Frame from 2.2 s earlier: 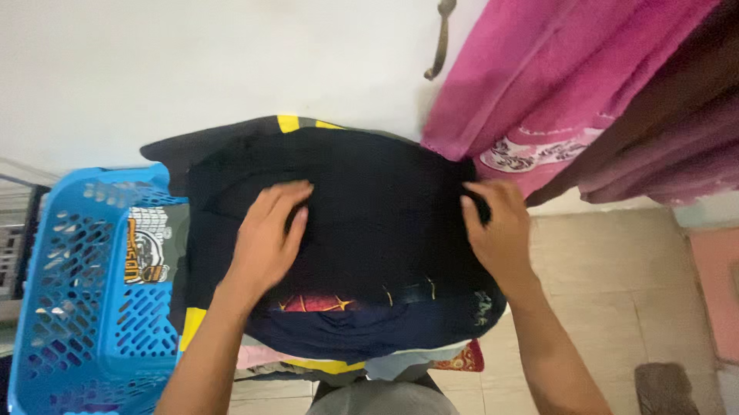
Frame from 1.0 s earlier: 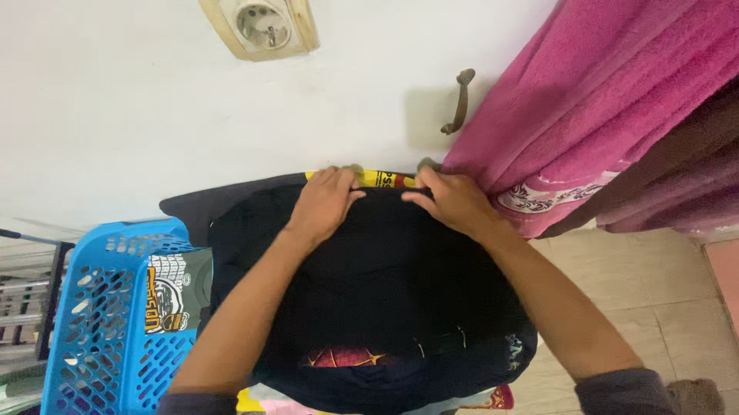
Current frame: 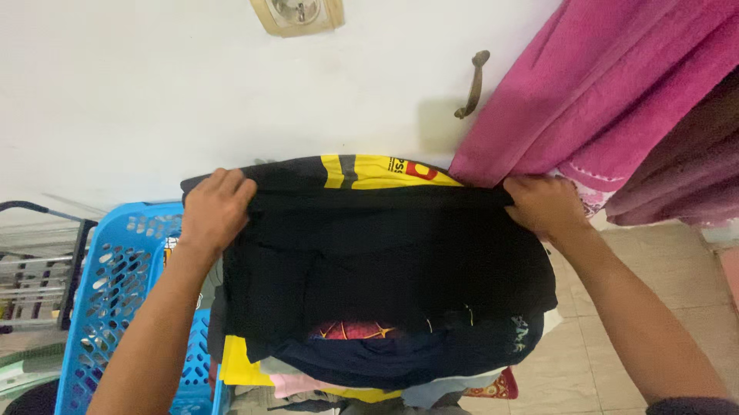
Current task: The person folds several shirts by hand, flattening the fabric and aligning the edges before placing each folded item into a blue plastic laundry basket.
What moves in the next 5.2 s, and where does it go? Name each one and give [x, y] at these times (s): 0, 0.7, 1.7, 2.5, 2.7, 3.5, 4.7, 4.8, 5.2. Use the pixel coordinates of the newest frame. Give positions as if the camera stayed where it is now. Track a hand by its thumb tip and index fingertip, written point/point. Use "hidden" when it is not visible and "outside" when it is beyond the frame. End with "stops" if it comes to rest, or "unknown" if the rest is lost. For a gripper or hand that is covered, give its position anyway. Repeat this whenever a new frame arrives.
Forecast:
left hand: [243, 208]/[250, 191] [231, 217]/[224, 202] [212, 251]/[218, 232] [241, 285]/[221, 262] [219, 293]/[189, 263] [260, 325]/[251, 305] [342, 269]/[339, 256] [331, 269]/[333, 262] [332, 270]/[326, 261]
right hand: [510, 206]/[514, 190] [532, 187]/[525, 184] [536, 209]/[528, 196] [557, 234]/[550, 204] [566, 234]/[557, 200] [552, 232]/[549, 208] [527, 231]/[535, 231] [534, 225]/[541, 226] [574, 210]/[577, 218]

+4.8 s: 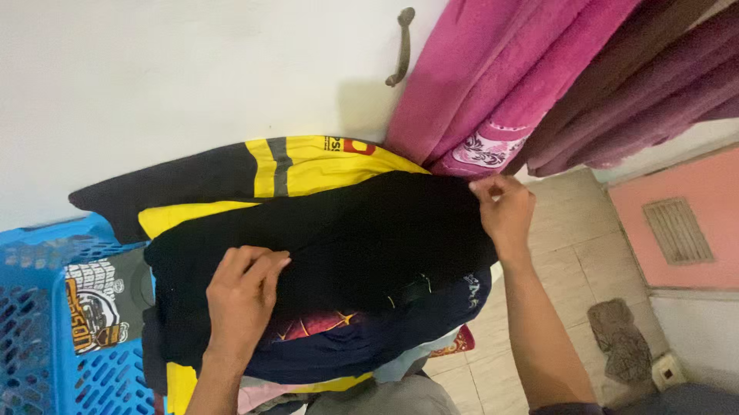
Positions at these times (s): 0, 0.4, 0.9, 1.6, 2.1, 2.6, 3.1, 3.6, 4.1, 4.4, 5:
left hand: [284, 263]/[284, 254] [284, 263]/[276, 255] [272, 262]/[265, 261] [258, 261]/[236, 237] [258, 241]/[245, 214] [300, 259]/[296, 221] [299, 263]/[282, 217] [284, 276]/[298, 250] [264, 285]/[277, 270] [250, 302]/[268, 267] [238, 318]/[258, 284]
right hand: [473, 184]/[480, 184] [506, 164]/[509, 171] [523, 151]/[522, 153] [498, 187]/[501, 183] [473, 190]/[482, 185] [377, 226]/[377, 202] [444, 203]/[452, 184] [471, 209]/[467, 192] [501, 184]/[494, 173] [511, 208]/[506, 198] [508, 212]/[503, 205]

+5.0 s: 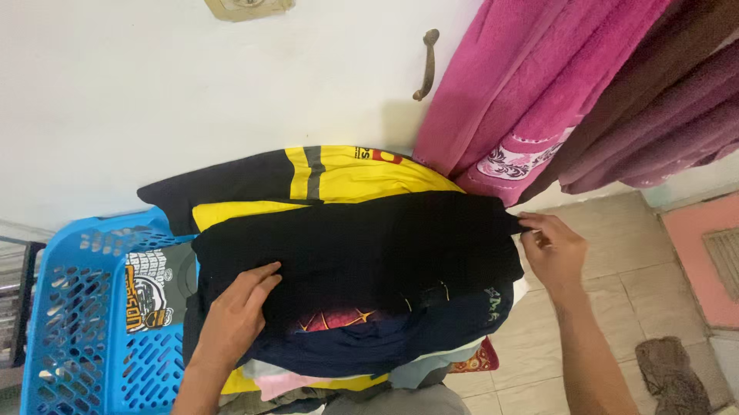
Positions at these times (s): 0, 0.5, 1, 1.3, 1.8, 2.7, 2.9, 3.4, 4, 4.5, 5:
black T-shirt: [358, 256] [358, 253] [357, 254] [360, 254] [357, 255] [349, 257] [333, 252] [338, 255] [349, 253] stops
left hand: [257, 307]/[277, 276] [252, 264]/[254, 240] [256, 217]/[249, 216] [260, 226]/[241, 210] [306, 269]/[289, 230] [252, 329]/[235, 316] [241, 328]/[226, 322] [254, 257]/[249, 231] [255, 255]/[238, 230] [235, 267]/[210, 225] [240, 256]/[222, 228]
right hand: [529, 228]/[523, 220] [525, 214]/[515, 210] [505, 175]/[511, 186] [507, 180]/[517, 185] [394, 229]/[407, 199] [273, 316]/[262, 300] [258, 325]/[247, 313] [248, 285]/[250, 245] [277, 218]/[283, 218] [249, 259]/[256, 237] [246, 259]/[251, 241]

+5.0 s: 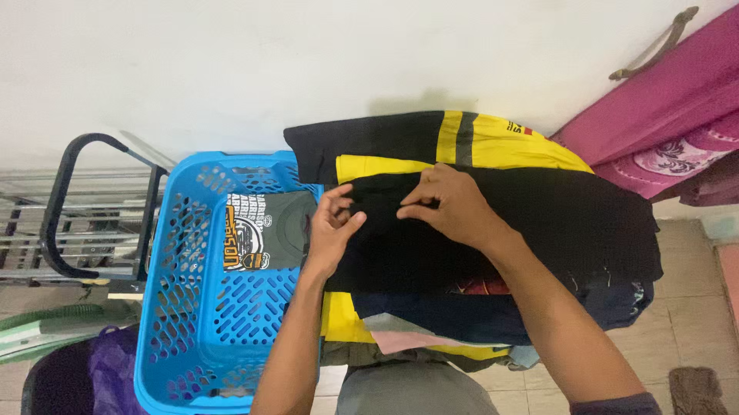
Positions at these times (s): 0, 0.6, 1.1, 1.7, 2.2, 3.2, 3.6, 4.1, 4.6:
left hand: [364, 216]/[347, 187] [383, 256]/[359, 212] [352, 255]/[338, 242] [372, 212]/[370, 201] [346, 237]/[351, 226] [349, 239]/[347, 226] [361, 200]/[359, 192] [361, 176]/[359, 167] [358, 199]/[352, 190]
right hand: [401, 218]/[405, 202] [407, 295]/[413, 281] [411, 281]/[414, 281] [425, 250]/[425, 242] [414, 262]/[411, 252] [411, 258]/[402, 234] [398, 257]/[414, 223] [415, 195]/[421, 188] [410, 204]/[411, 204]

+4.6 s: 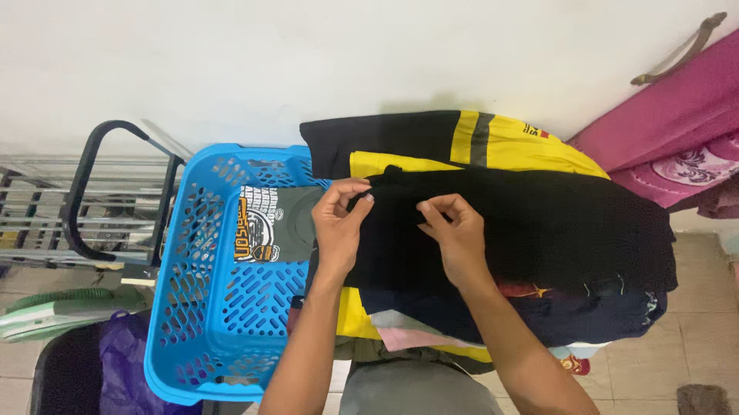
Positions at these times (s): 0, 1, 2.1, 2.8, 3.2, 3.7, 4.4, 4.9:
left hand: [372, 199]/[368, 190] [373, 237]/[371, 226] [378, 239]/[382, 219] [376, 255]/[368, 206] [375, 255]/[368, 205] [375, 256]/[367, 207] [382, 272]/[371, 221] [406, 276]/[409, 246]
right hand: [424, 206]/[425, 206] [417, 237]/[425, 217] [418, 258]/[422, 241] [406, 278]/[411, 262] [395, 277]/[405, 260] [416, 288]/[412, 281] [399, 300]/[403, 269] [416, 214]/[424, 195]

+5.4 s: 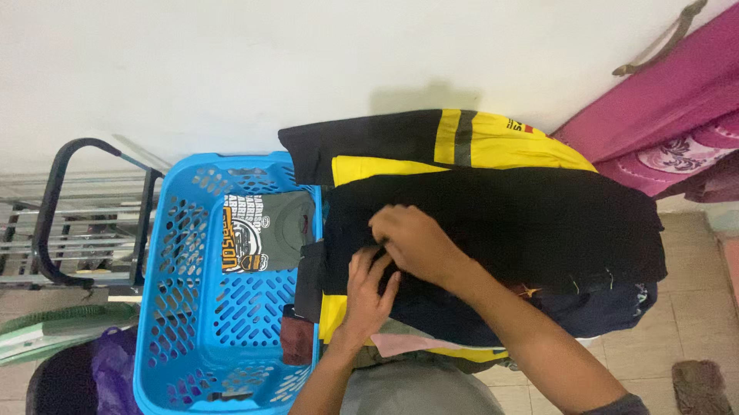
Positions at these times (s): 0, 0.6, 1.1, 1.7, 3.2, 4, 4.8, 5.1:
left hand: [398, 274]/[393, 252] [355, 255]/[358, 241] [355, 268]/[354, 248] [354, 255]/[350, 241] [358, 227]/[346, 209] [369, 236]/[352, 212] [379, 285]/[358, 235] [373, 279]/[359, 243]
right hand: [383, 238]/[383, 229] [390, 258]/[384, 241] [379, 276]/[372, 256] [367, 256]/[374, 227] [371, 242]/[375, 211] [375, 258]/[390, 219] [394, 293]/[370, 250] [396, 285]/[389, 259]

